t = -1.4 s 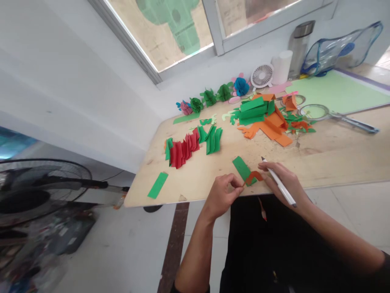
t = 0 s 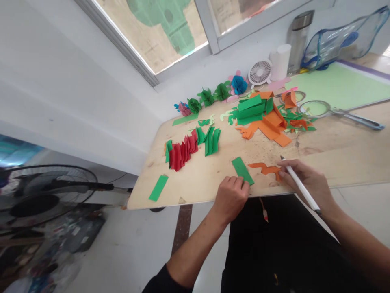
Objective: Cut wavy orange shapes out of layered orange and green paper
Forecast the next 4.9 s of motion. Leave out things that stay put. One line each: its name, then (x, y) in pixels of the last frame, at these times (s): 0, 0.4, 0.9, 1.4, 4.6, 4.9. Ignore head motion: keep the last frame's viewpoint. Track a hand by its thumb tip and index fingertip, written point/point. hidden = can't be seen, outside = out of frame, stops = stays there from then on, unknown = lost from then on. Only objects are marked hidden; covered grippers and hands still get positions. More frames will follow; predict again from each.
white marker pen: (300, 185) (305, 185) (306, 186) (304, 188) (290, 178) (291, 180)
folded green paper strip: (243, 171) (235, 164) (220, 148) (207, 135) hidden hidden
left hand: (243, 187)/(244, 191) (226, 175)/(230, 177) (197, 146)/(199, 150) (218, 150)/(220, 150) (253, 115)/(252, 111) (254, 116)/(254, 110)
right hand: (278, 173)/(278, 167) (282, 170)/(282, 165) (282, 172)/(282, 167) (279, 173)/(278, 168) (275, 178)/(273, 174) unknown

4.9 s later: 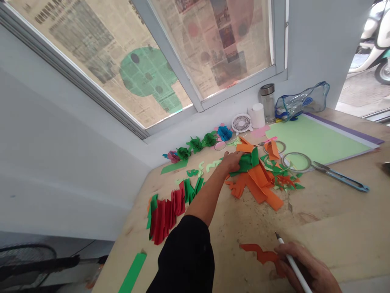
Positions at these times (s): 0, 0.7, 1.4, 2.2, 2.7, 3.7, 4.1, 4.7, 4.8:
white marker pen: (297, 270) (303, 278) (333, 288) (300, 264) (294, 265) (290, 265) (299, 280) stops
wavy orange paper cutout: (264, 254) (265, 253) (279, 254) (262, 245) (259, 248) (257, 251) (258, 250) stops
bunch of folded green papers: (246, 162) (227, 156) (237, 220) (238, 210) stops
folded green paper strip: hidden (238, 171) (238, 171) (238, 171) (238, 171) (242, 165) (232, 178) (210, 207) (205, 207)
left hand: (243, 166)/(242, 159) (221, 161)/(223, 141) (233, 225)/(247, 220) (217, 180)/(218, 171) unknown

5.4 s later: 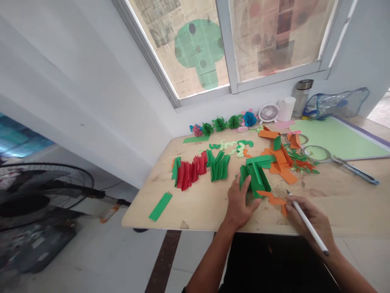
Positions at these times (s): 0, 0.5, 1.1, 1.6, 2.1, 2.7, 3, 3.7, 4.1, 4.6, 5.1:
white marker pen: (308, 223) (318, 219) (314, 218) (309, 220) (308, 220) (307, 218) (306, 218) (307, 218) (288, 215) (274, 220) (269, 226)
wavy orange paper cutout: (274, 200) (280, 195) (278, 194) (274, 197) (274, 197) (273, 196) (273, 196) (274, 196) (260, 195) (249, 202) (248, 203)
bunch of folded green papers: (255, 178) (254, 172) (256, 165) stops
folded green paper strip: hidden hidden hidden (245, 169) (248, 171) (246, 202) stops
left hand: (258, 202)/(249, 178) (269, 190)/(263, 171) (248, 184)/(243, 169) (247, 181)/(245, 174) (246, 180)/(246, 170) (238, 205)/(241, 194) (241, 200)/(250, 199) (246, 200)/(256, 198) (246, 217)/(249, 213) stops
right hand: (286, 207)/(286, 201) (292, 201)/(295, 195) (288, 200)/(292, 196) (285, 203)/(288, 198) (285, 202)/(288, 198) (283, 200)/(287, 197) (282, 202)/(287, 197) (283, 200)/(288, 197) (268, 200)/(270, 197) (262, 211)/(260, 205) (264, 217)/(255, 207)

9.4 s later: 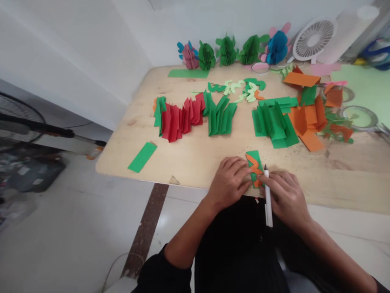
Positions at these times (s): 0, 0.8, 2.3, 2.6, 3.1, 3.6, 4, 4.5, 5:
left hand: (252, 181)/(253, 173) (252, 182)/(252, 174) (247, 175)/(251, 168) (248, 175)/(251, 169) (248, 175)/(251, 171) (248, 175)/(250, 172) (251, 174)/(254, 168) (251, 174)/(253, 167) (248, 172)/(252, 165)

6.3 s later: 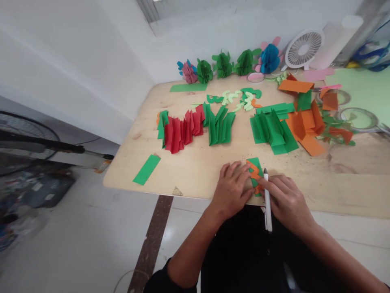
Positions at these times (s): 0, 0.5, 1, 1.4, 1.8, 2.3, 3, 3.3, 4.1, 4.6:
left hand: (254, 190)/(253, 178) (254, 190)/(252, 180) (254, 190)/(252, 179) (252, 189)/(251, 178) (249, 188)/(251, 180) (248, 188)/(252, 180) (249, 188)/(251, 180) (249, 188)/(251, 179) (253, 187)/(249, 189) (254, 187)/(250, 189)

